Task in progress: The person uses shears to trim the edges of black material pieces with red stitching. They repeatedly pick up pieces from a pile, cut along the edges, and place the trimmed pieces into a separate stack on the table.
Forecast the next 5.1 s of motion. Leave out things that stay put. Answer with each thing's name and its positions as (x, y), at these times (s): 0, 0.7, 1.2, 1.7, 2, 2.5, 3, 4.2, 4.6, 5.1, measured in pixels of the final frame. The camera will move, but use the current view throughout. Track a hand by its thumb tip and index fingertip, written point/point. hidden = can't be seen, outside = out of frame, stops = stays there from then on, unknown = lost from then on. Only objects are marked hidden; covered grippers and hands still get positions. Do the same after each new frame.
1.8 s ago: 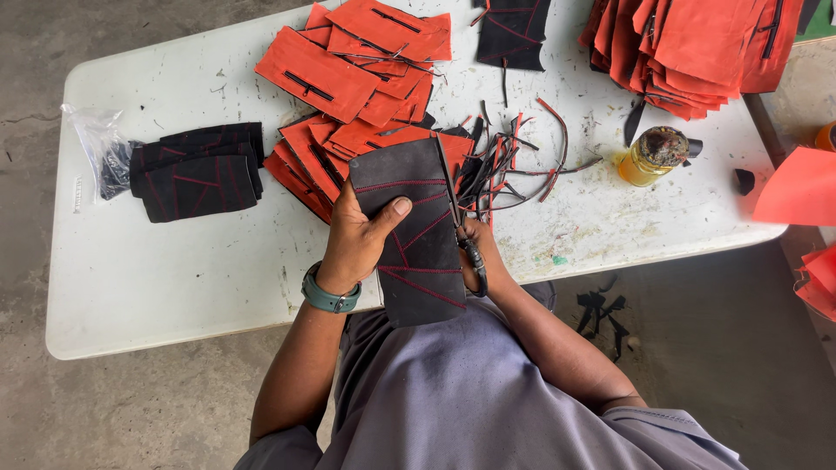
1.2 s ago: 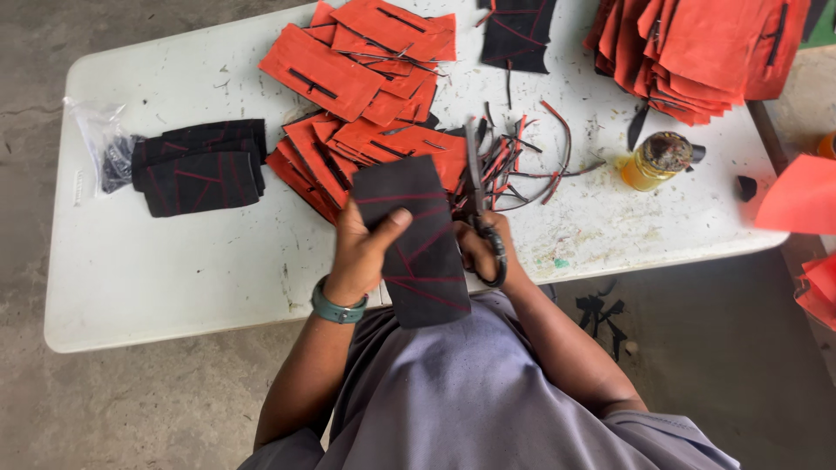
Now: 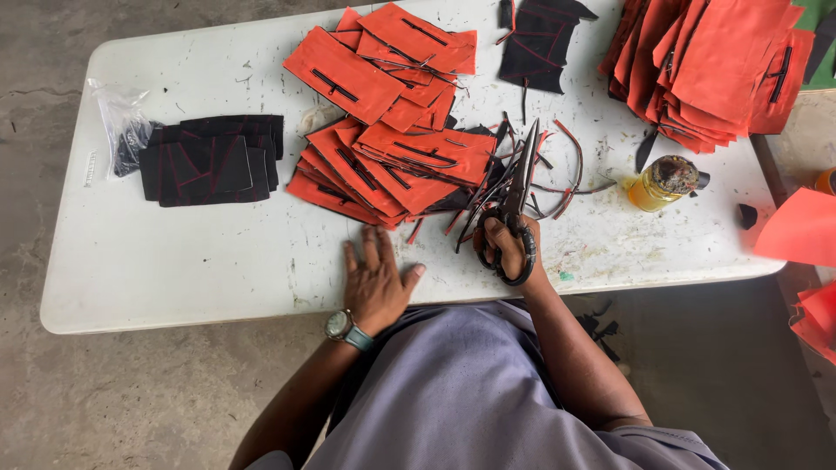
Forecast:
black-handled shears: (512, 211) (515, 211) (537, 199) (535, 189) (515, 198) (463, 212) (464, 215) (476, 215) (477, 220) (484, 216)
black red-stitched piece with orange zippered back: (425, 151) (423, 145) (444, 135) (441, 187) (359, 133) (354, 140) (358, 139) (377, 170) (382, 169) (396, 186)
left hand: (423, 263)/(377, 221) (469, 175)/(469, 169) (380, 104)/(390, 134) (470, 246)/(478, 214) (424, 176)/(411, 142) (421, 158)/(406, 128) (425, 159)/(410, 130) (426, 194)/(412, 166) (426, 193)/(416, 166) (433, 213)/(430, 190)
right hand: (491, 220)/(494, 242) (491, 221)/(494, 246) (501, 209)/(495, 199) (489, 216)/(496, 189) (500, 216)/(487, 228) (443, 232)/(447, 221) (444, 235)/(448, 237) (452, 229)/(454, 235) (455, 230)/(445, 238) (461, 228)/(457, 232)

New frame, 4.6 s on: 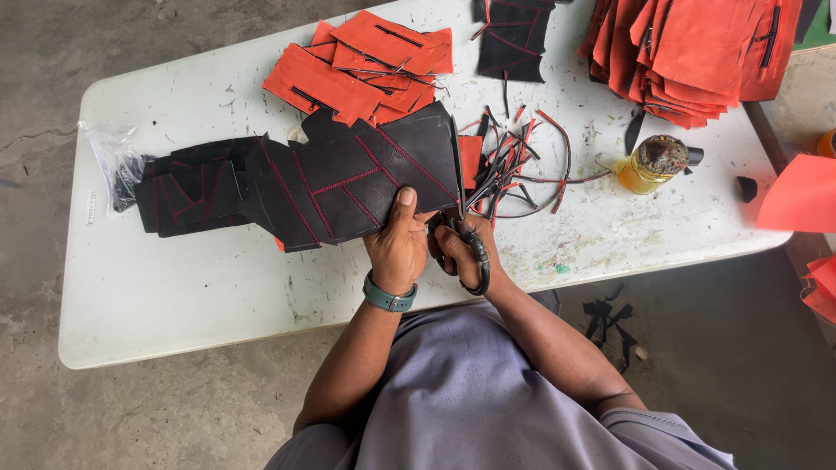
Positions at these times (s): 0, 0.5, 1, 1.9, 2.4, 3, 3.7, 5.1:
black-handled shears: (461, 217) (469, 211) (466, 214) (451, 220) (455, 222) (457, 226) (461, 231) (464, 239)
black red-stitched piece with orange zippered back: (353, 176) (367, 191) (344, 169) (324, 100) (331, 96) (362, 123) (377, 146) (397, 205)
left hand: (405, 195)/(394, 170) (415, 214)/(410, 192) (384, 200)/(370, 171) (363, 168)/(357, 141) (363, 162)/(362, 139) (384, 184)/(383, 157) (397, 198)/(396, 172) (396, 208)/(395, 183)
right hand: (440, 229)/(431, 237) (446, 226)/(444, 230) (448, 233)/(456, 259) (435, 246)/(436, 236) (439, 248)/(447, 255) (441, 252)/(443, 247) (439, 245)/(444, 250) (446, 236)/(441, 245)

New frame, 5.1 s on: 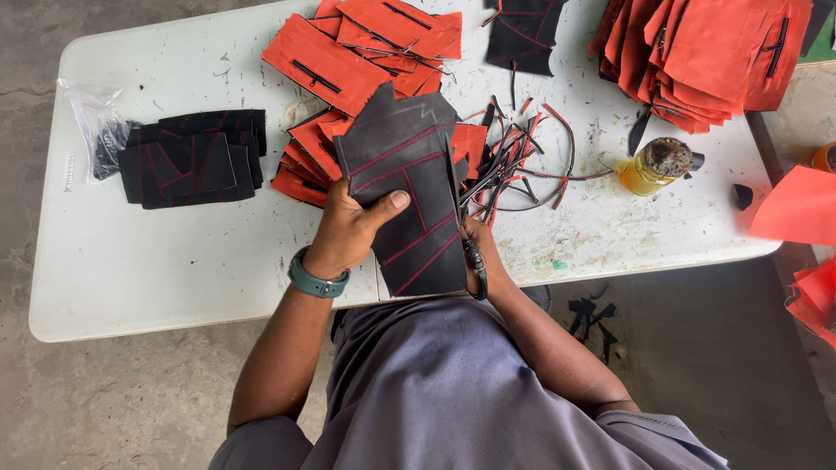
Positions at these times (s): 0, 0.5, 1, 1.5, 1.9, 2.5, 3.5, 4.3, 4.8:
black-handled shears: (465, 232) (474, 247) (478, 246) (473, 232) (492, 190) (533, 167) (482, 199) (463, 207) (465, 205)
black red-stitched piece with orange zippered back: (404, 193) (416, 216) (425, 231) (425, 241) (405, 254) (458, 238) (342, 144) (346, 153) (343, 152)
left hand: (402, 196)/(403, 171) (414, 216)/(414, 190) (423, 230)/(426, 207) (423, 239)/(427, 215) (411, 237)/(422, 206) (413, 204)/(413, 136) (398, 157)/(399, 128) (406, 162)/(408, 139) (408, 163)/(414, 147)
right hand: (448, 228)/(441, 237) (441, 247)/(440, 227) (439, 250)/(443, 217) (448, 231)/(438, 222) (473, 211)/(469, 225) (502, 203)/(493, 200) (457, 218)/(449, 223) (439, 224)/(444, 232) (438, 222)/(448, 226)

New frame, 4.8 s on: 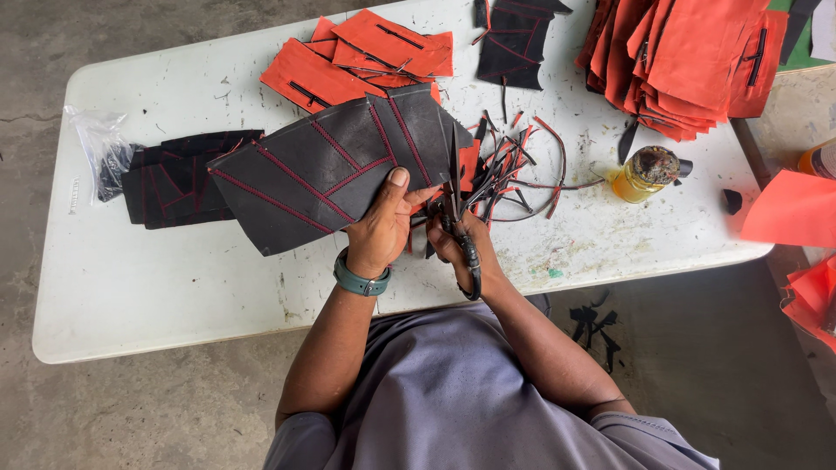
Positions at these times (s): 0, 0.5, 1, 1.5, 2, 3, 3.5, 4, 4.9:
black red-stitched piece with orange zippered back: (337, 167) (341, 154) (355, 180) (359, 177) (336, 93) (349, 106) (347, 111) (347, 104) (379, 129)
left hand: (400, 176)/(406, 161) (396, 167)/(399, 154) (410, 193)/(405, 175) (412, 191)/(408, 175) (349, 145)/(346, 114) (370, 153)/(367, 132) (369, 159)/(365, 140) (372, 154)/(370, 137) (396, 179)/(390, 162)
right hand: (432, 233)/(441, 236) (435, 229)/(439, 247) (441, 223)/(440, 215) (442, 219)/(450, 250) (432, 255)/(432, 246) (427, 253)/(431, 244) (434, 249)/(435, 251) (431, 243)/(442, 263) (440, 244)/(442, 250)

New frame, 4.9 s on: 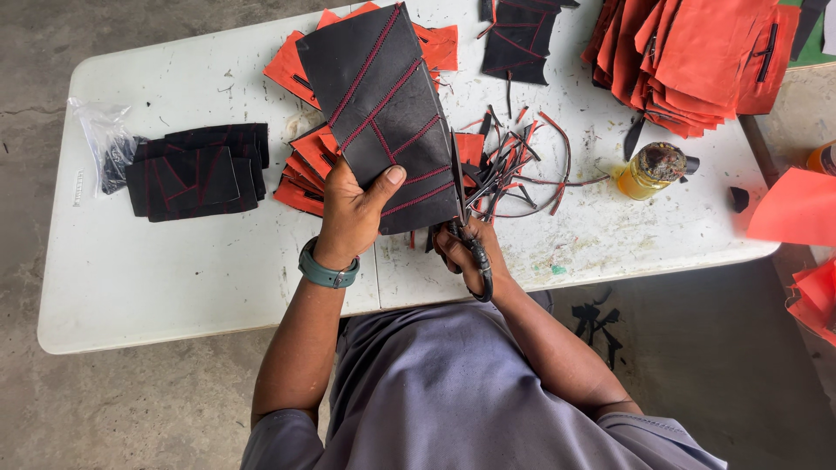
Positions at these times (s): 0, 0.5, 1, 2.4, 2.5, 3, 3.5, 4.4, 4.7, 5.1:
black red-stitched piece with orange zippered back: (383, 120) (378, 124) (392, 159) (406, 197) (406, 197) (412, 209) (417, 213) (421, 234) (420, 231) (416, 223)
left hand: (399, 171)/(393, 154) (378, 142)/(360, 90) (399, 175)/(390, 142) (411, 205)/(405, 173) (413, 206)/(407, 176) (361, 180)/(378, 126) (412, 188)/(410, 165) (418, 204)/(420, 184) (418, 205)/(417, 180) (411, 195)/(410, 172)
right hand: (442, 238)/(444, 244) (438, 238)/(443, 255) (438, 245)/(446, 249) (454, 235)/(443, 228) (448, 238)/(444, 243) (442, 257)/(443, 252) (439, 252)/(442, 227) (435, 261)/(442, 238) (442, 240)/(444, 245) (452, 233)/(442, 228)

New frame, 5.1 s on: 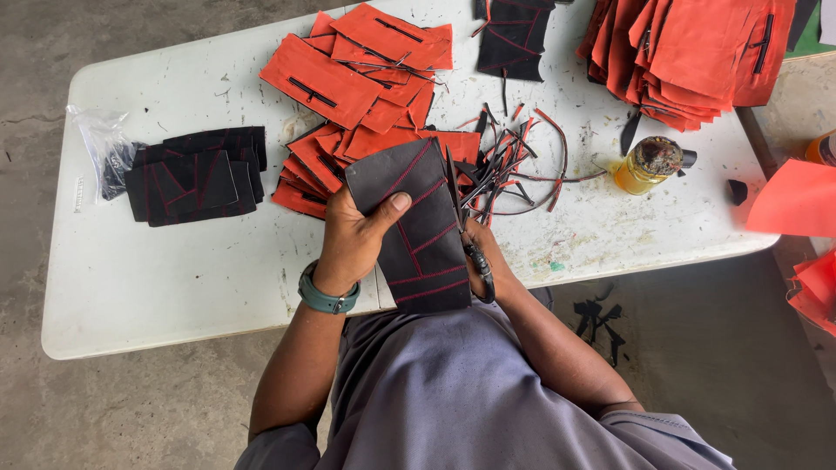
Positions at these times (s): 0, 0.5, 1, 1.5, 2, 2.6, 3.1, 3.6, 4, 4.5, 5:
black-handled shears: (462, 225) (467, 224) (463, 225) (461, 222) (491, 205) (503, 182) (508, 172) (472, 226) (468, 228) (468, 228) (516, 201)
black red-stitched piece with orange zippered back: (411, 225) (415, 229) (412, 228) (411, 228) (394, 204) (349, 183) (372, 164) (316, 176) (315, 180) (317, 180) (317, 212)
left hand: (406, 197)/(405, 174) (415, 202)/(413, 180) (412, 202)/(408, 181) (410, 202)/(408, 180) (383, 186)/(378, 165) (367, 198)/(372, 187) (364, 244)/(364, 188) (365, 211)/(351, 189) (369, 211)/(359, 191) (371, 213)/(361, 193) (377, 214)/(363, 194)
right hand: (450, 233)/(441, 229) (441, 238)/(442, 230) (456, 235)/(445, 235) (456, 231)/(454, 248) (474, 223)/(472, 222) (484, 218)/(462, 205) (455, 216)/(449, 196) (483, 239)/(497, 198) (479, 241)/(493, 210) (476, 242)/(490, 213) (480, 223)/(488, 222)

